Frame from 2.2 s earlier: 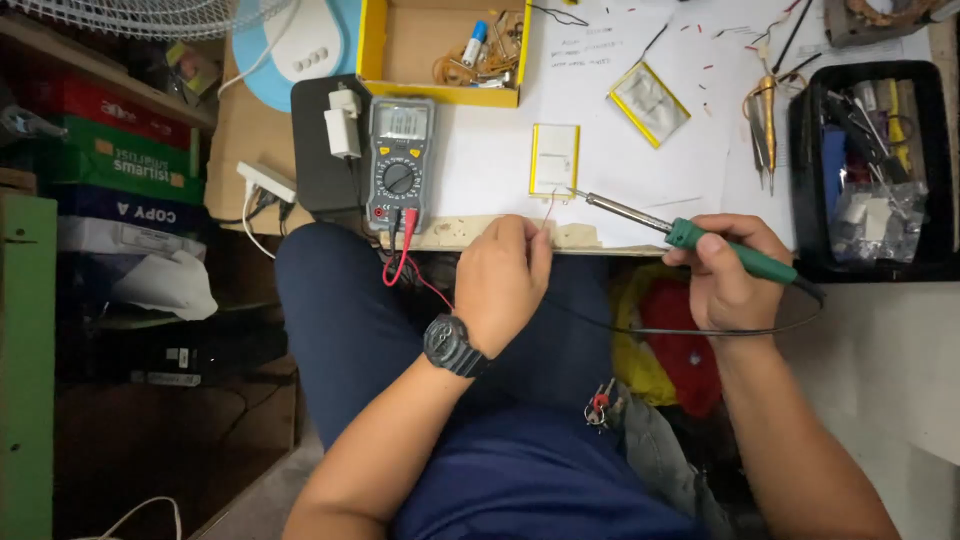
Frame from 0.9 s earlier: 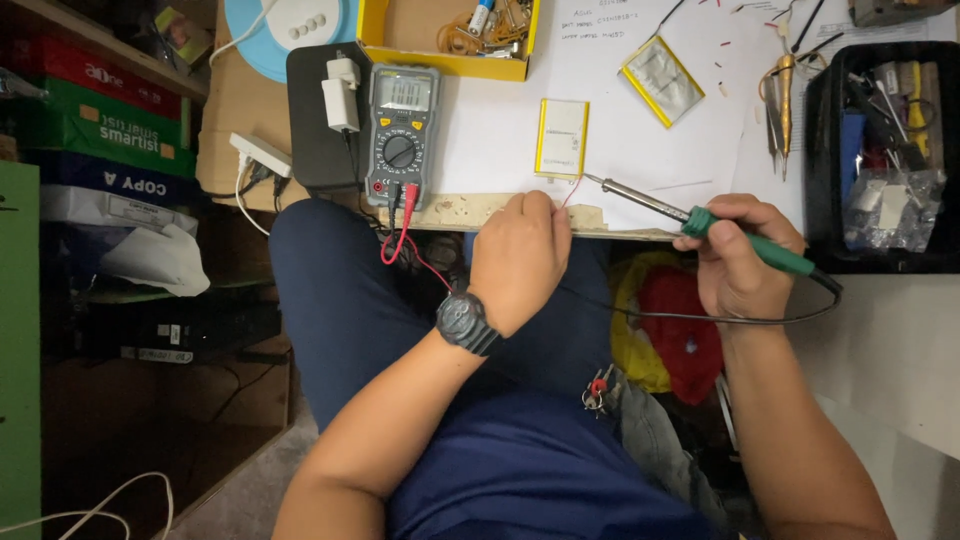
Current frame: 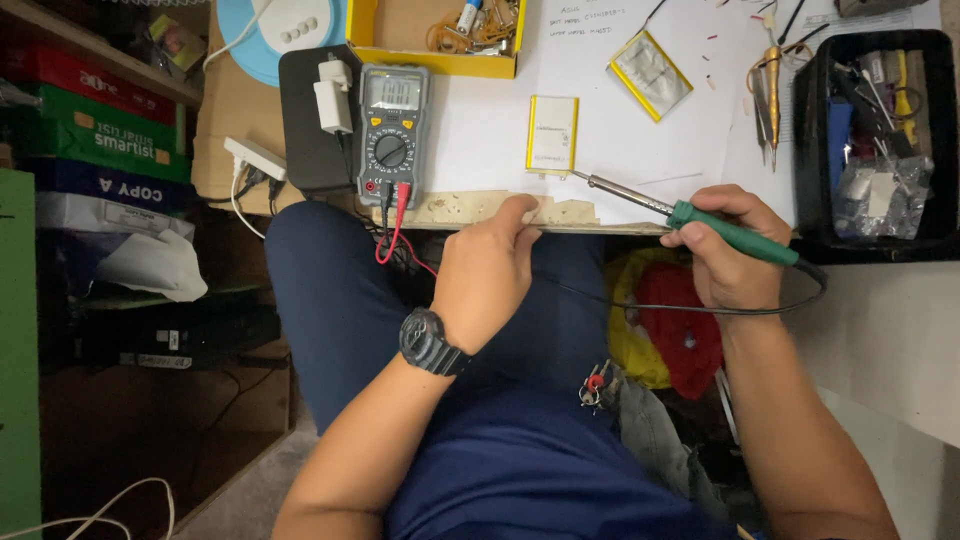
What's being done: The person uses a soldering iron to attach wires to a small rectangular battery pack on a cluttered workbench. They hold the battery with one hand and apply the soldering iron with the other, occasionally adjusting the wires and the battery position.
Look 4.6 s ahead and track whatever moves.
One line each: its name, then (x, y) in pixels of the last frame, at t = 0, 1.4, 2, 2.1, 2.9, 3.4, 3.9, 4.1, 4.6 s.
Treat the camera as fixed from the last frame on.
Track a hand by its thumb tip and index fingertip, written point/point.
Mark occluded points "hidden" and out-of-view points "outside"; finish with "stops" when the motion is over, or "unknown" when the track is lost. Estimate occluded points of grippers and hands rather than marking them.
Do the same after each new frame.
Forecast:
green-handled soldering iron: (684, 216) (682, 217) (716, 197) (728, 196) (738, 193) (748, 192) (694, 135) (687, 117) (685, 101)
flat silver battery with yellow edges: (552, 133) (552, 133) (552, 133) (552, 133) (592, 179) (568, 170) stops
short thin red wire: hidden (563, 190) (501, 121) (486, 110) hidden hidden (521, 128) (519, 129) (527, 131)
left hand: (531, 233)/(532, 207) (556, 211)/(547, 220) (495, 163)/(515, 136) (524, 163)/(519, 124) (567, 155)/(592, 143) (554, 152)/(574, 126) (508, 141)/(512, 136) (508, 140)/(510, 137) (516, 141)/(514, 147)
right hand: (687, 224)/(696, 206) (686, 222)/(692, 205) (725, 206)/(731, 185) (738, 205)/(747, 184) (747, 197)/(756, 183) (759, 204)/(767, 182) (719, 127)/(703, 118) (712, 115)/(699, 97) (718, 74)/(747, 62)

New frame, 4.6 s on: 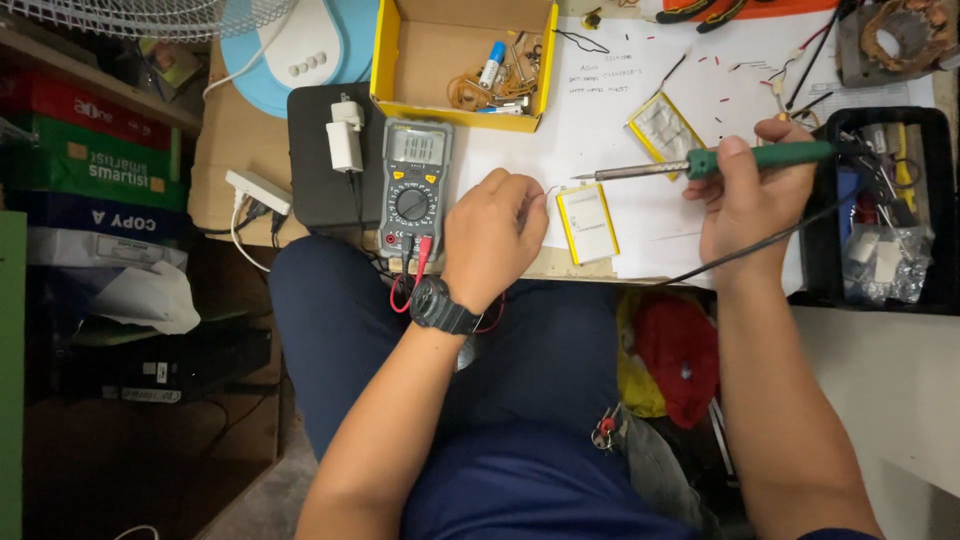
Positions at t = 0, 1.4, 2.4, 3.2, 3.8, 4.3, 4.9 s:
green-handled soldering iron: (702, 164) (687, 171) stops
right hand: (735, 143)/(763, 131) (717, 149)/(751, 136) (713, 150)/(746, 138) (707, 145)/(737, 145) (713, 145)/(743, 143) (709, 147)/(741, 142) (707, 150)/(741, 134)

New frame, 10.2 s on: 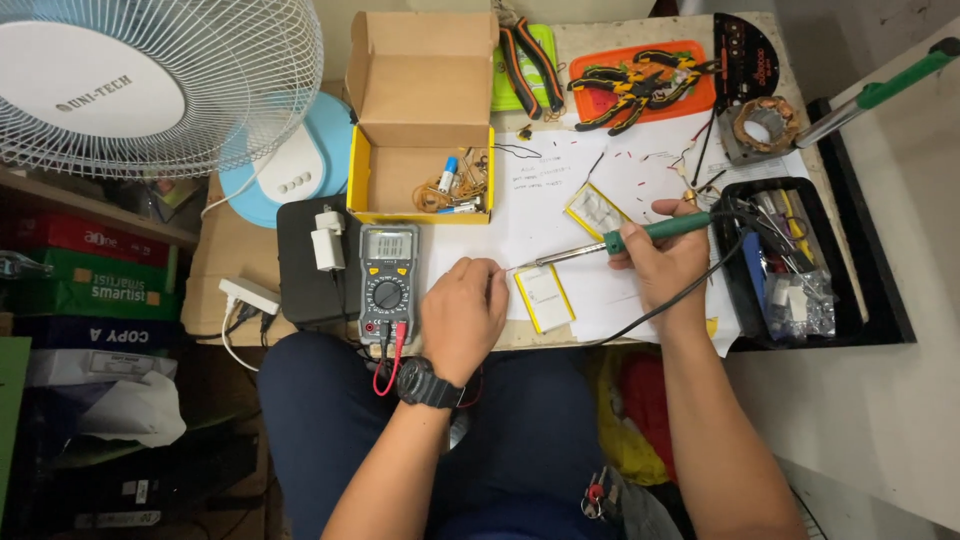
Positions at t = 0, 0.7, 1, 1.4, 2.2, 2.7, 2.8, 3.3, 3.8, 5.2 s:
green-handled soldering iron: (614, 243) (630, 236) (635, 227) (639, 225) (649, 221) (654, 246) (656, 249) (651, 253) (632, 279) (630, 274)
flat silver battery with yellow edges: (545, 297) (545, 297) (545, 297) (545, 297) (538, 290) (518, 301) (519, 300) (507, 283) stops
short thin red wire: (510, 268) (505, 268) (496, 265) (457, 251) (474, 253) (474, 253) (474, 253) (474, 253) (474, 253) (516, 298)
left hand: (499, 272)/(494, 276) (493, 270)/(492, 275) (486, 269)/(487, 273) (469, 281)/(484, 270) (541, 318)/(511, 264) (487, 301)/(510, 269) (498, 291)/(520, 269) (494, 301)/(492, 277) (488, 301)/(487, 285) (505, 309)/(509, 304)
right hand: (633, 224)/(658, 207) (649, 221)/(667, 206) (659, 222)/(668, 211) (667, 223)/(681, 207) (678, 221)/(696, 206) (686, 233)/(697, 206) (689, 234)/(699, 205) (680, 244)/(685, 213) (649, 260)/(671, 236) (649, 256)/(676, 233)

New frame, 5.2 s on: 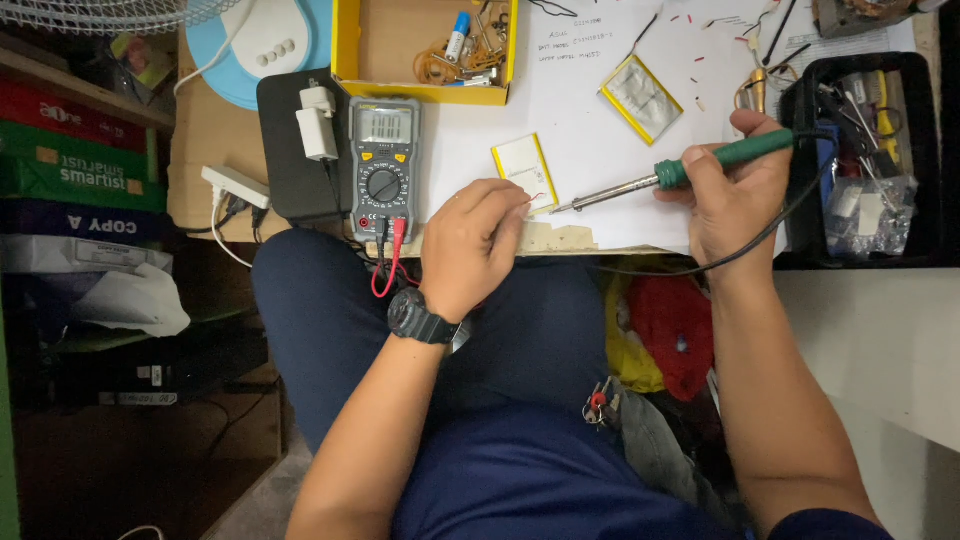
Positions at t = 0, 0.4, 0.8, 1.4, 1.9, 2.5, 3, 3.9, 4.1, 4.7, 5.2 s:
left hand: (522, 207)/(527, 202) (522, 206)/(526, 200) (520, 206)/(525, 199) (521, 206)/(525, 201) (521, 207)/(525, 202) (523, 210)/(527, 209) (524, 209)/(530, 208) (537, 216)/(544, 214) stops

